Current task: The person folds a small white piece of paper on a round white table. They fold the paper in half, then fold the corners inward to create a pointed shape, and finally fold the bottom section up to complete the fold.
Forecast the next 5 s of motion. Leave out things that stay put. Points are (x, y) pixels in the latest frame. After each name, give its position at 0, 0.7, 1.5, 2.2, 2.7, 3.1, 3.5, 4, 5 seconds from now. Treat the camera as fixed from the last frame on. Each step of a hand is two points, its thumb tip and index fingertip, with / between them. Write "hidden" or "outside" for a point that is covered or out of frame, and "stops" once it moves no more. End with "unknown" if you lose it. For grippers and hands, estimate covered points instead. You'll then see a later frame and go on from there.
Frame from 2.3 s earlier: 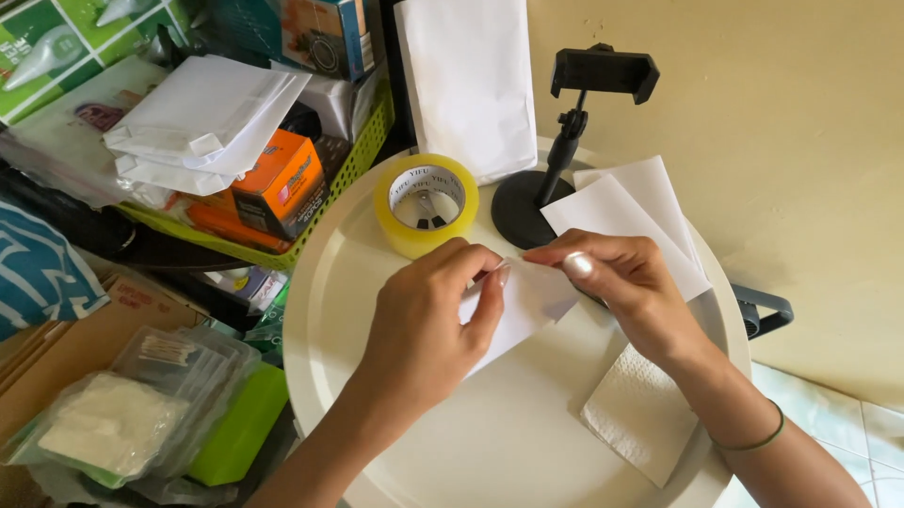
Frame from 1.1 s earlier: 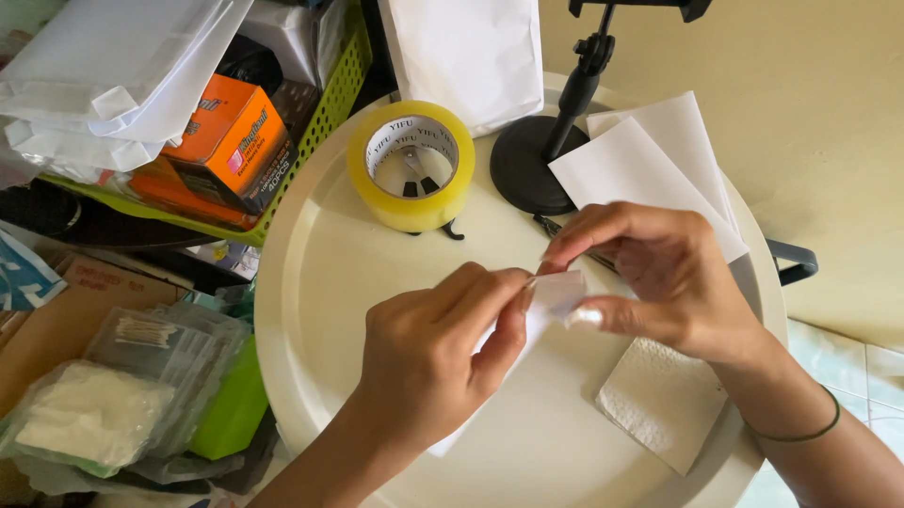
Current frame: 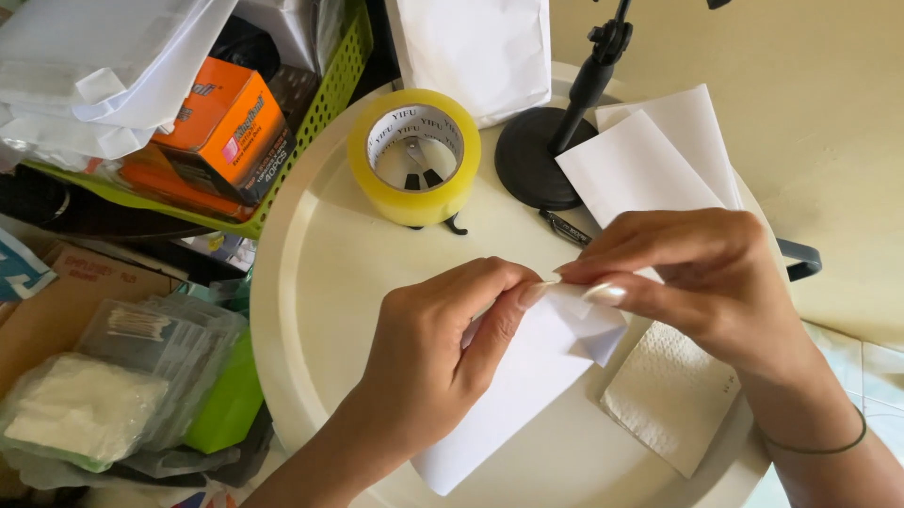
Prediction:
folded white paper bag: (511, 378) (527, 391) (519, 390) (518, 392) (508, 412) (519, 384) (513, 406) (514, 393) (531, 388)
left hand: (527, 290)/(529, 304) (547, 293)/(533, 325) (539, 285)/(530, 316) (537, 289)/(525, 320) (535, 289)/(518, 317) (555, 303)/(543, 319) (552, 310)/(540, 322) (540, 307)/(532, 321) (538, 299)/(522, 326)
right hand: (596, 293)/(571, 272) (568, 294)/(562, 283) (565, 289)/(555, 282) (572, 282)/(565, 292) (572, 292)/(563, 290) (592, 312)/(566, 309) (590, 320)/(568, 304) (576, 303)/(557, 302) (577, 269)/(573, 279)

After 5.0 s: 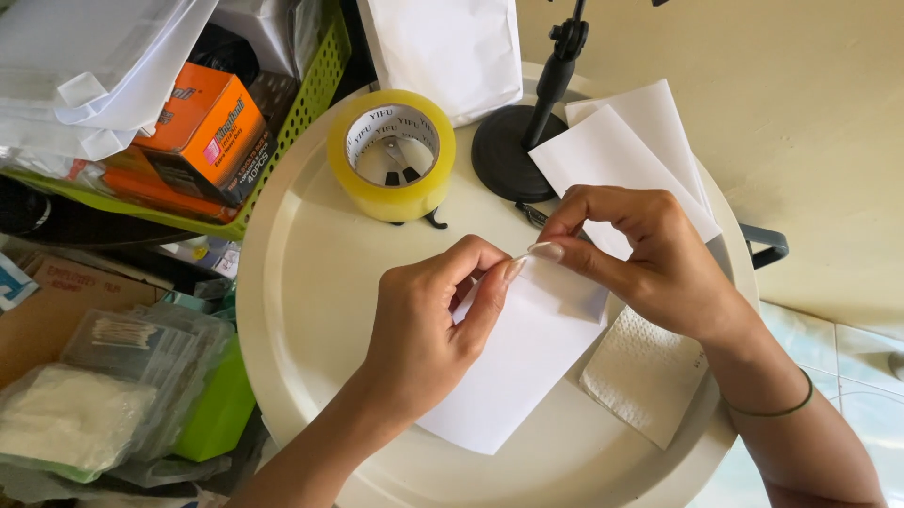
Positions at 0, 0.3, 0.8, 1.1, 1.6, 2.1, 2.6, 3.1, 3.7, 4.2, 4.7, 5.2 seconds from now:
folded white paper bag: (506, 353) (505, 348) (509, 348) (503, 356) (507, 365) (517, 359) (512, 308) (505, 321) (506, 323) (511, 309) (524, 325) (532, 335)
left hand: (508, 267)/(495, 294) (503, 263)/(511, 278) (510, 263)/(496, 289) (509, 264)/(494, 298) (515, 269)/(508, 295) (533, 280)/(522, 300) (477, 236)/(473, 271) (469, 230)/(466, 266) (472, 228)/(476, 241) (469, 231)/(475, 241) (480, 236)/(477, 260) (491, 249)/(473, 270)
right hand: (545, 241)/(542, 252) (554, 238)/(553, 261) (548, 247)/(544, 255) (544, 253)/(554, 264) (546, 257)/(539, 259) (547, 261)/(546, 272) (577, 217)/(579, 218) (558, 221)/(572, 236) (558, 222)/(565, 232) (549, 220)/(561, 227) (549, 224)/(571, 232) (557, 226)/(576, 226)

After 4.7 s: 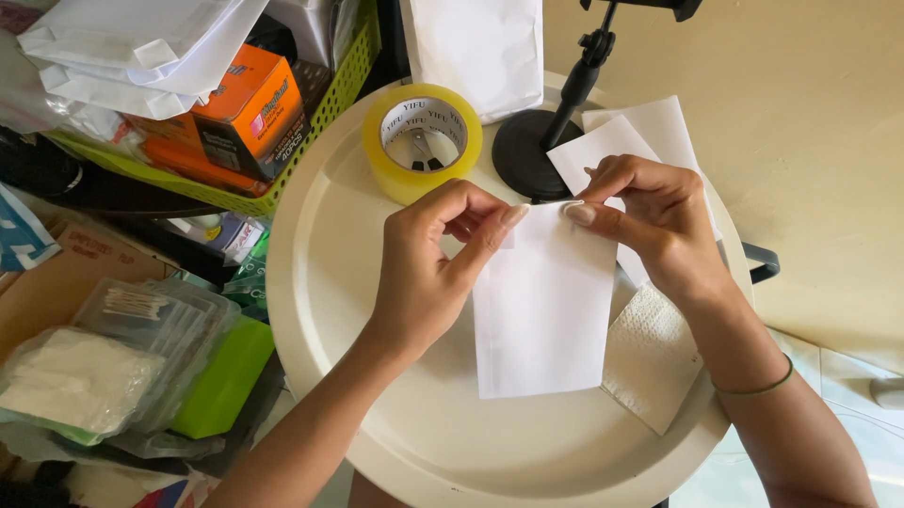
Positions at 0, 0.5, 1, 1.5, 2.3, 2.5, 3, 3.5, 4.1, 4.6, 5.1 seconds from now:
folded white paper bag: (544, 299) (550, 309) (546, 282) (568, 292) (538, 289) (530, 280) (523, 281) (522, 286) (523, 300) (545, 283) (556, 279)
left hand: (514, 212)/(507, 236) (522, 225)/(502, 245) (510, 221)/(505, 214) (504, 218)/(508, 223) (507, 219)/(530, 195) (513, 220)/(535, 198) (517, 230)/(529, 221) (527, 229)/(526, 194) (524, 223)/(534, 217) (545, 255)/(560, 240) (550, 256)/(567, 243)
right hand: (570, 212)/(589, 220) (576, 215)/(594, 216) (595, 254)/(608, 150) (620, 177)/(632, 142) (586, 209)/(591, 210) (574, 223)/(576, 200) (554, 242)/(557, 198) (553, 238)/(545, 210) (546, 250)/(551, 233) (591, 251)/(598, 241) (596, 266)/(603, 255)

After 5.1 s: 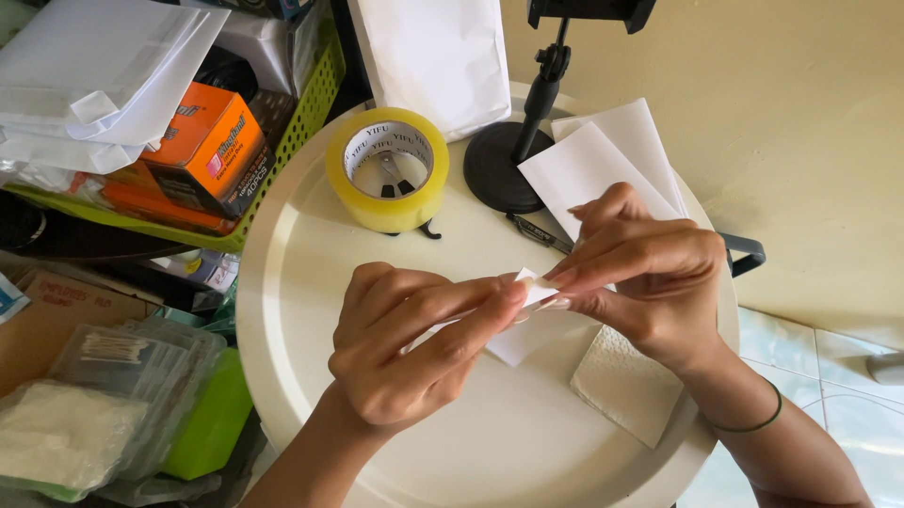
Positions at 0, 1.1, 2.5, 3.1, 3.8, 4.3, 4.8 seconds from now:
folded white paper bag: (517, 322) (509, 339) (530, 334) (532, 347) (524, 365) (521, 375) (500, 352)
left hand: (505, 302)/(519, 290) (494, 279)/(498, 290) (502, 295)/(513, 274) (494, 293)/(500, 288) (472, 277)/(472, 304) (476, 274)/(478, 287) (488, 280)/(477, 250)
right hand: (560, 300)/(567, 288) (529, 294)/(535, 283) (541, 288)/(532, 267) (534, 284)/(541, 287) (517, 289)/(539, 283) (515, 290)/(516, 299) (527, 259)/(539, 274)

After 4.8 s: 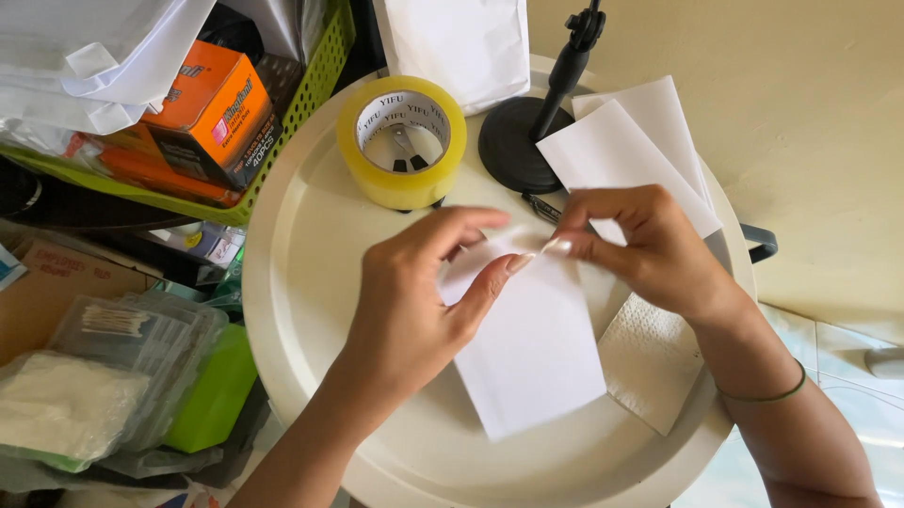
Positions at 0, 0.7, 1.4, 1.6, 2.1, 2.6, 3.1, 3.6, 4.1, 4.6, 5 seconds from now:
folded white paper bag: (523, 336) (499, 326) (510, 338) (513, 337) (518, 335) (513, 329) (509, 335) (504, 342) (512, 323) (510, 339) (513, 331)
left hand: (516, 260)/(504, 228) (492, 241)/(487, 208) (517, 264)/(538, 249) (524, 269)/(541, 237) (521, 259)/(534, 233) (515, 249)/(532, 231) (510, 247)/(524, 238) (501, 250)/(510, 257) (516, 251)/(518, 229) (527, 266)/(528, 277) (511, 254)/(523, 249)
right hand: (551, 240)/(562, 256) (557, 243)/(556, 247) (568, 267)/(567, 234) (571, 256)/(569, 235) (566, 252)/(560, 236) (562, 249)/(558, 238) (557, 244)/(555, 247) (549, 245)/(550, 245) (561, 225)/(549, 226) (547, 264)/(540, 254) (542, 253)/(540, 235)

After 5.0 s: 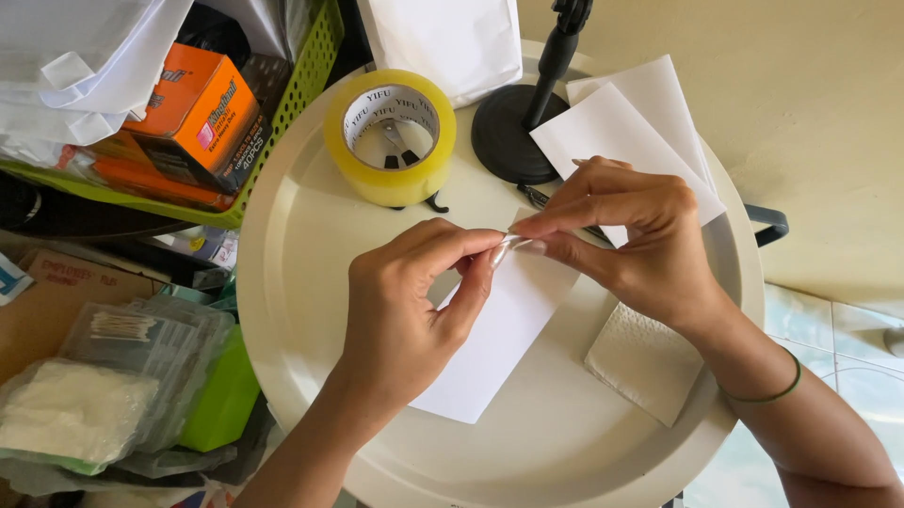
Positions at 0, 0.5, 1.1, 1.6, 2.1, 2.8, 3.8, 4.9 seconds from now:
folded white paper bag: (494, 325) (494, 327) (495, 321) (494, 329) (501, 330) (499, 338) stops
left hand: (488, 246)/(500, 241) (490, 243)/(497, 233) (484, 239)/(499, 230) (476, 238)/(486, 239) (495, 245)/(499, 223) (503, 243)/(489, 271) (477, 253)/(431, 159) (466, 277)/(500, 235)
right hand: (524, 243)/(520, 225) (519, 234)/(513, 226) (537, 225)/(534, 214) (528, 227)/(532, 223) (529, 228)/(539, 238) (537, 228)/(518, 239) (562, 249)/(571, 214) (551, 264)/(537, 265)

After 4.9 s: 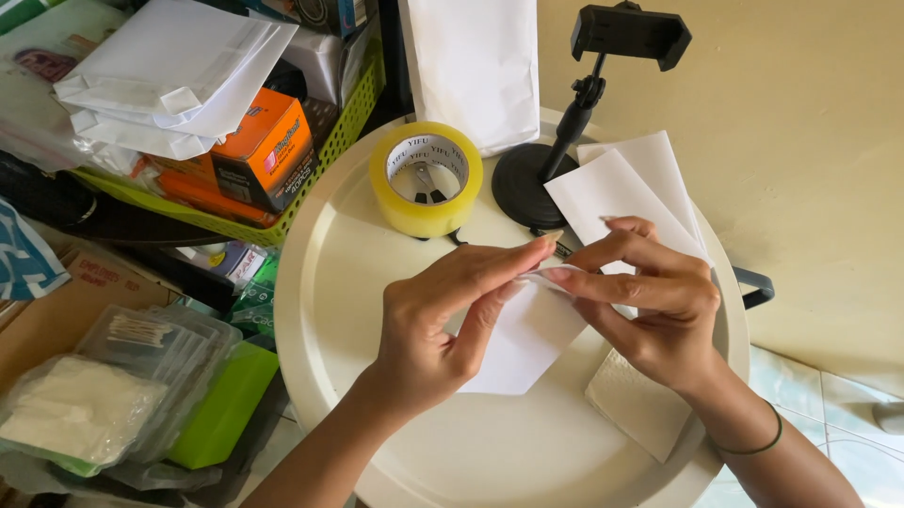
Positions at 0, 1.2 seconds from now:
folded white paper bag: (520, 336) (524, 300)
left hand: (505, 280)/(538, 246) (502, 259)/(523, 258)
right hand: (568, 283)/(558, 281) (602, 250)/(602, 254)

